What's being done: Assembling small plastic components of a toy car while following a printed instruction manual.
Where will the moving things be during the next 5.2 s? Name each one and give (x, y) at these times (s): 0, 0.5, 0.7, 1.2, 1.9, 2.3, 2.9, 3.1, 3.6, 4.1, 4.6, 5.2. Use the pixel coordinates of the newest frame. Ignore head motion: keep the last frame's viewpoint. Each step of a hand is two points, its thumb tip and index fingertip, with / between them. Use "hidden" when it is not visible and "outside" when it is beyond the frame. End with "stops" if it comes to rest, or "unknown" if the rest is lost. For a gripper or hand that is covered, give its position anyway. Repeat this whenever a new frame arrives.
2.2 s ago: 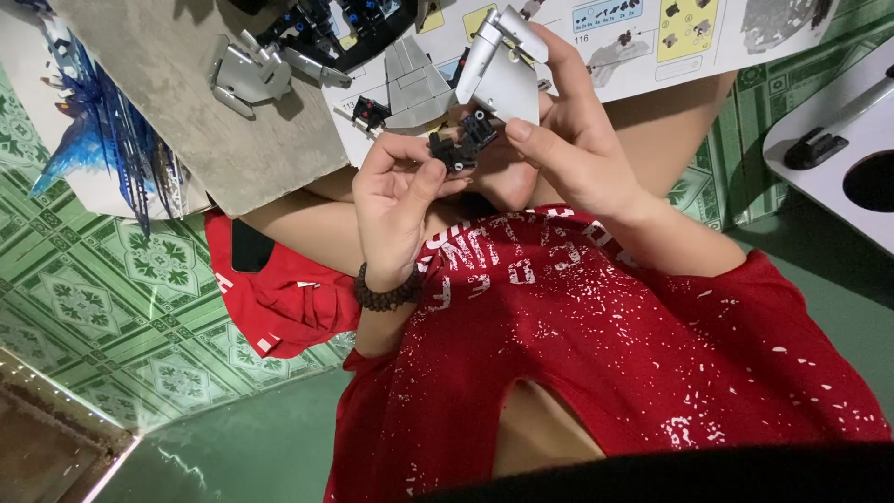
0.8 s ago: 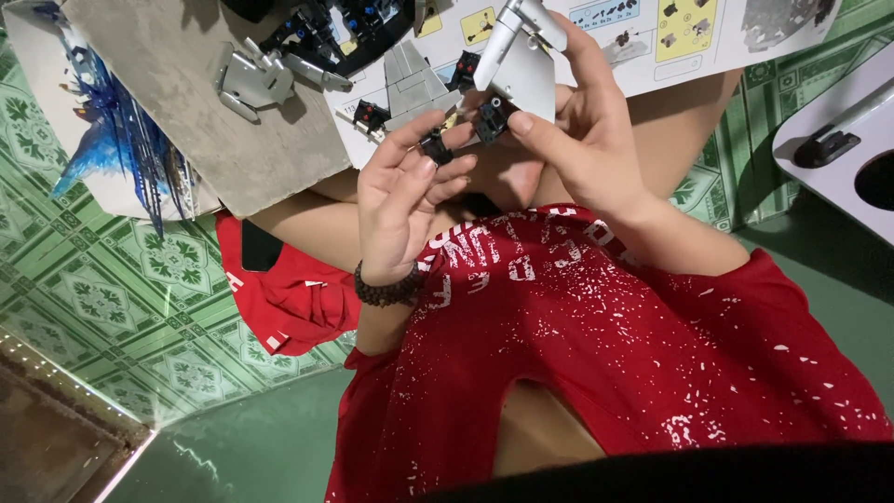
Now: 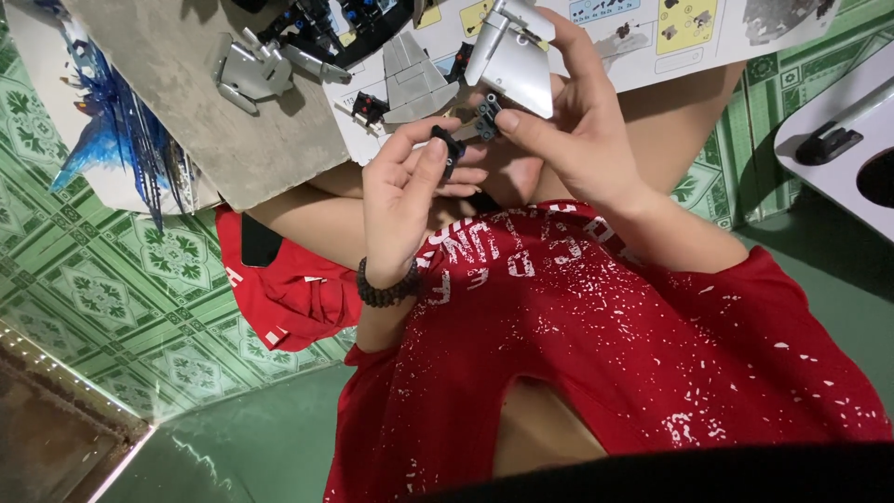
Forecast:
silver wing-shaped panel assembly: (511, 63) (513, 67) (523, 74) (513, 98) (517, 85) (512, 83) (511, 82) (511, 79) (507, 86) (512, 84) (509, 82) (504, 84)
black connector block with pins: (447, 149) (452, 148) (457, 150) (461, 154) (454, 151) (453, 155) (453, 148) (453, 147) (460, 147) (467, 148) (464, 151) (439, 158)
left hand: (435, 146)/(450, 123) (439, 144)/(455, 120) (442, 146)/(456, 123) (453, 150)/(452, 132) (447, 149)/(450, 121) (437, 151)/(454, 124) (449, 171)/(442, 122) (451, 171)/(440, 128) (446, 167)/(446, 125) (441, 177)/(449, 122) (459, 167)/(455, 140) (431, 159)/(438, 150)
right hand: (506, 128)/(533, 14) (503, 132)/(529, 22) (493, 143)/(520, 27) (484, 167)/(523, 42) (503, 135)/(511, 51) (533, 120)/(506, 54) (540, 107)/(508, 48) (532, 119)/(509, 43) (496, 163)/(519, 55) (492, 161)/(507, 59) (499, 162)/(512, 46) (497, 164)/(505, 51)

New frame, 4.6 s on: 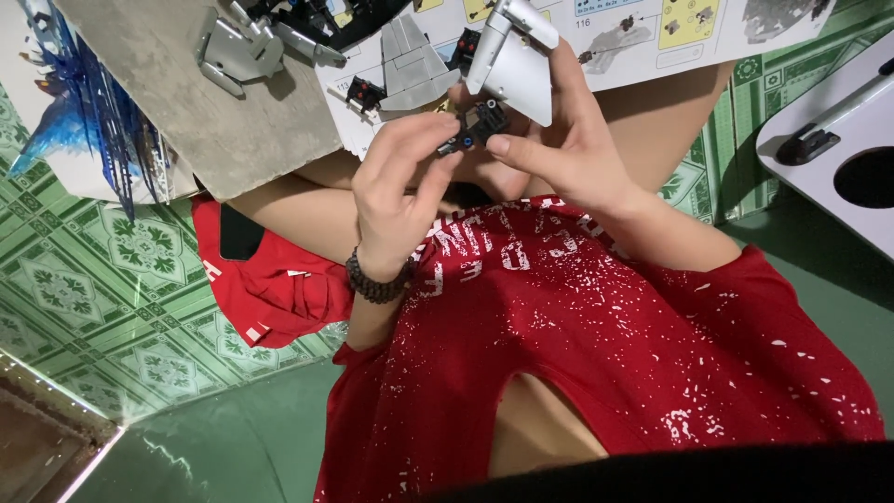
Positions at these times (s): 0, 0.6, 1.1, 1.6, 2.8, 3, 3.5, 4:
silver wing-shaped panel assembly: (511, 66) (507, 68) (500, 70) (496, 72) (508, 70) (509, 70) (522, 70) (541, 81)
black connector block with pins: (462, 138) (435, 145) (439, 141) (445, 136) (451, 134) (453, 133) (460, 128) (485, 139)
left hand: (456, 155)/(453, 127) (427, 146)/(434, 137) (431, 142)/(439, 148) (434, 142)/(442, 148) (444, 142)/(453, 144) (449, 144)/(454, 144) (462, 145)/(461, 139) (485, 158)/(472, 136)
right hand: (497, 150)/(517, 28) (496, 152)/(510, 32) (509, 163)/(519, 38) (494, 159)/(515, 36) (489, 155)/(516, 37) (490, 151)/(513, 40) (495, 148)/(498, 67) (508, 144)/(498, 99)

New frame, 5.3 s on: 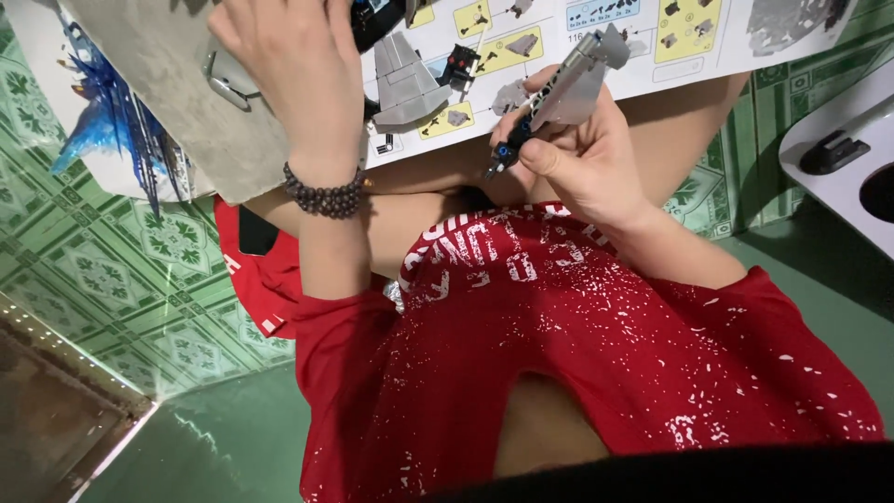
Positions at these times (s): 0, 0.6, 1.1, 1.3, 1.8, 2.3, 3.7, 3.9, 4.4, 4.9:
silver wing-shaped panel assembly: (570, 87) (554, 95) (545, 100) (549, 95) (545, 105) (549, 108) (540, 112) (534, 111) (539, 119) (538, 134)
black connector block with pins: (503, 154) (490, 163) (473, 158) (476, 157) (480, 160) (480, 159) (480, 155) (478, 156) (481, 159) (478, 167)
small black plastic piece: hidden (465, 130) (473, 140) (477, 138) (483, 140) (486, 138) hidden hidden hidden hidden
left hand: outside (456, 148)/(442, 129) (449, 168)/(453, 143) (452, 164)/(455, 144) (460, 162)/(461, 122) (463, 158)/(459, 115) (485, 173)/(475, 127) (482, 168)/(480, 130) (490, 168)/(487, 138) (492, 173)/(492, 143)
right hand: (526, 151)/(533, 84) (513, 159)/(524, 97) (507, 161)/(523, 111) (511, 162)/(528, 106) (514, 169)/(534, 115) (514, 163)/(537, 114) (508, 160)/(523, 102) (509, 167)/(526, 124) (512, 169)/(526, 155) (505, 171)/(507, 136)

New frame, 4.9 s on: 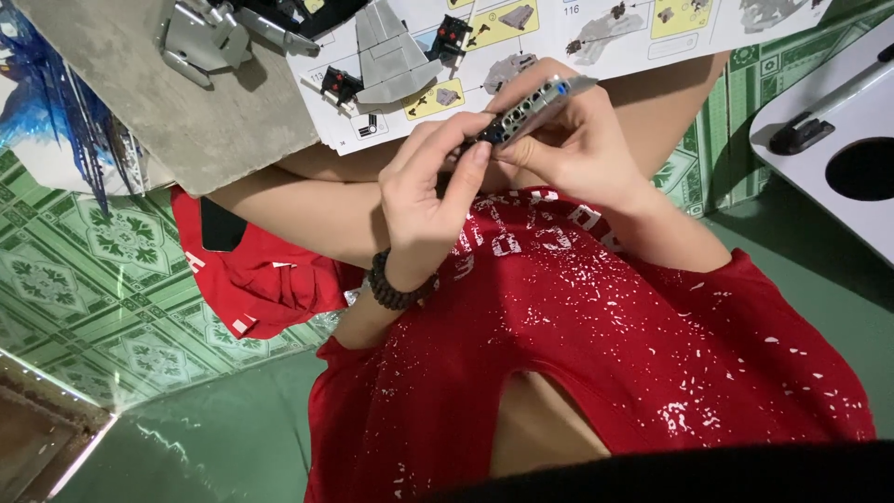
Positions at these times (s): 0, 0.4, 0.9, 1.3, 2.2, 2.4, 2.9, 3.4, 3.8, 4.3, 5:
silver wing-shaped panel assembly: (534, 109) (520, 116) (530, 18) outside (523, 24) (526, 34) (535, 49) (534, 85) (506, 18) (494, 30) (453, 38)
black connector block with pins: (468, 145) (463, 146) (469, 82) (460, 47) (436, 74) (434, 73) (440, 80) (438, 120) (435, 103) (428, 118) (431, 141)
left hand: (483, 152)/(483, 119) (478, 158)/(472, 128) (477, 103)/(466, 55) (434, 100)/(345, 31) (438, 92)/(394, 31) (439, 90)/(428, 41) (441, 95)/(385, 36) (459, 126)/(444, 98) (443, 144)/(393, 50) (453, 149)/(431, 88) (451, 166)/(417, 114)
right hand: (497, 149)/(499, 111) (504, 156)/(498, 163) (500, 87)/(504, 36) (493, 59)/(487, 20) (478, 91)/(491, 44) (473, 96)/(484, 58) (477, 101)/(495, 61) (459, 121)/(464, 85) (478, 102)/(491, 29) (490, 119)/(484, 91) (465, 162)/(457, 83)

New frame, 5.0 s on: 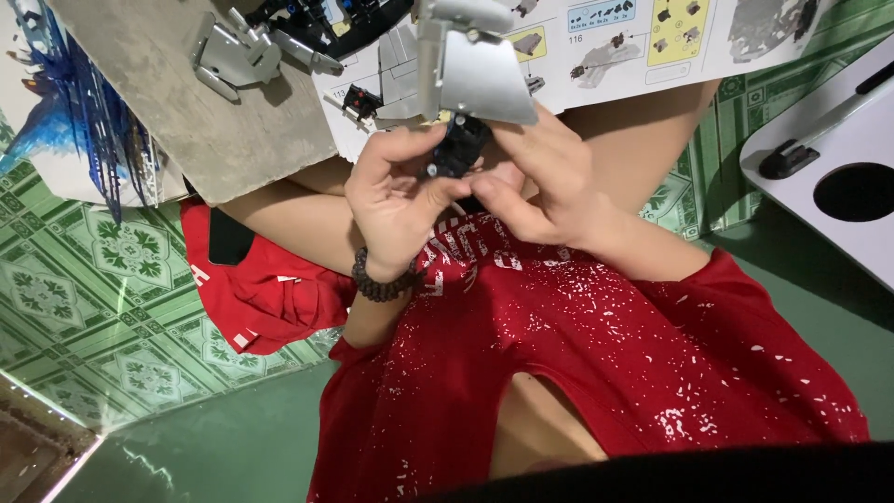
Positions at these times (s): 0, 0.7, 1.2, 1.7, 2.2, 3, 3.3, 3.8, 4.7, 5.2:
silver wing-shaped panel assembly: (472, 70) (436, 129) (446, 161) (450, 197) (456, 205) (452, 209) (447, 182) (446, 176) (447, 194) (445, 195)
black connector block with pins: (448, 159) (488, 177) (508, 185) (511, 196) (516, 201) (512, 209) (514, 192) (523, 141) (518, 161) (515, 157)
left hand: (466, 183)/(436, 136) (432, 193)/(400, 97) (476, 205)/(457, 123) (500, 216)/(488, 139) (507, 204)/(485, 143) (492, 230)/(472, 191) (483, 202)/(452, 136) (451, 194)/(449, 156) (459, 204)/(459, 153) (454, 202)/(451, 152)
right hand: (480, 179)/(476, 108) (516, 158)/(479, 133) (510, 154)/(490, 145) (508, 168)/(488, 168) (509, 174)/(492, 175) (511, 187)/(491, 182) (514, 162)/(493, 162) (541, 134)/(515, 106) (514, 185)/(515, 139) (534, 172)/(529, 168)

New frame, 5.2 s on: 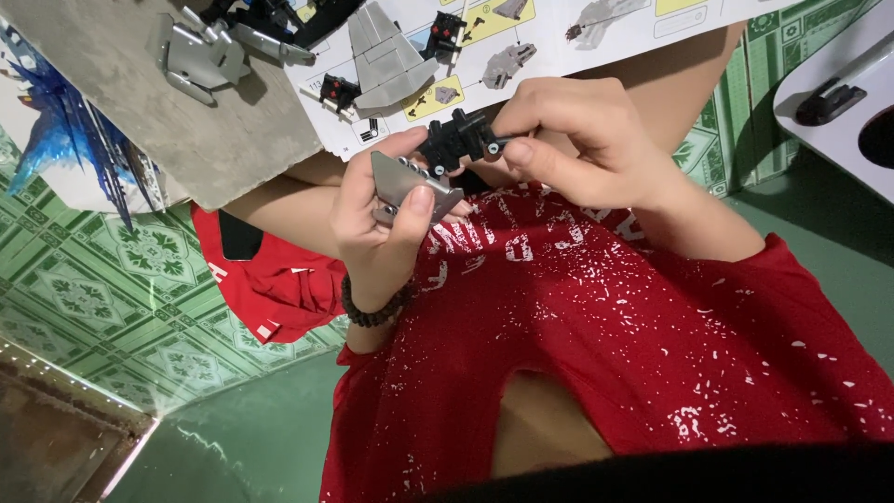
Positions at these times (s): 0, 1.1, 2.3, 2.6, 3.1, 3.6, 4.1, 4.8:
silver wing-shaped panel assembly: (412, 186) (422, 197) (432, 195) (420, 190) (390, 168) (425, 167) (425, 176) (424, 186)
black connector block with pins: (481, 138) (493, 150) (486, 165) (494, 155) (491, 161) (482, 189) (476, 203) (478, 212)
left hand: (423, 193)/(414, 138) (435, 204)/(428, 151) (455, 196)/(442, 151) (454, 192)/(429, 145) (422, 170)/(417, 137) (490, 192)/(479, 161) (475, 220)/(478, 181) (470, 200)/(481, 179)
right hand: (504, 154)/(498, 149) (500, 174)/(490, 111) (501, 165)/(496, 149) (502, 163)/(508, 153) (503, 167)/(503, 154) (493, 186)/(495, 177) (500, 212)/(500, 202) (492, 204)/(485, 199)

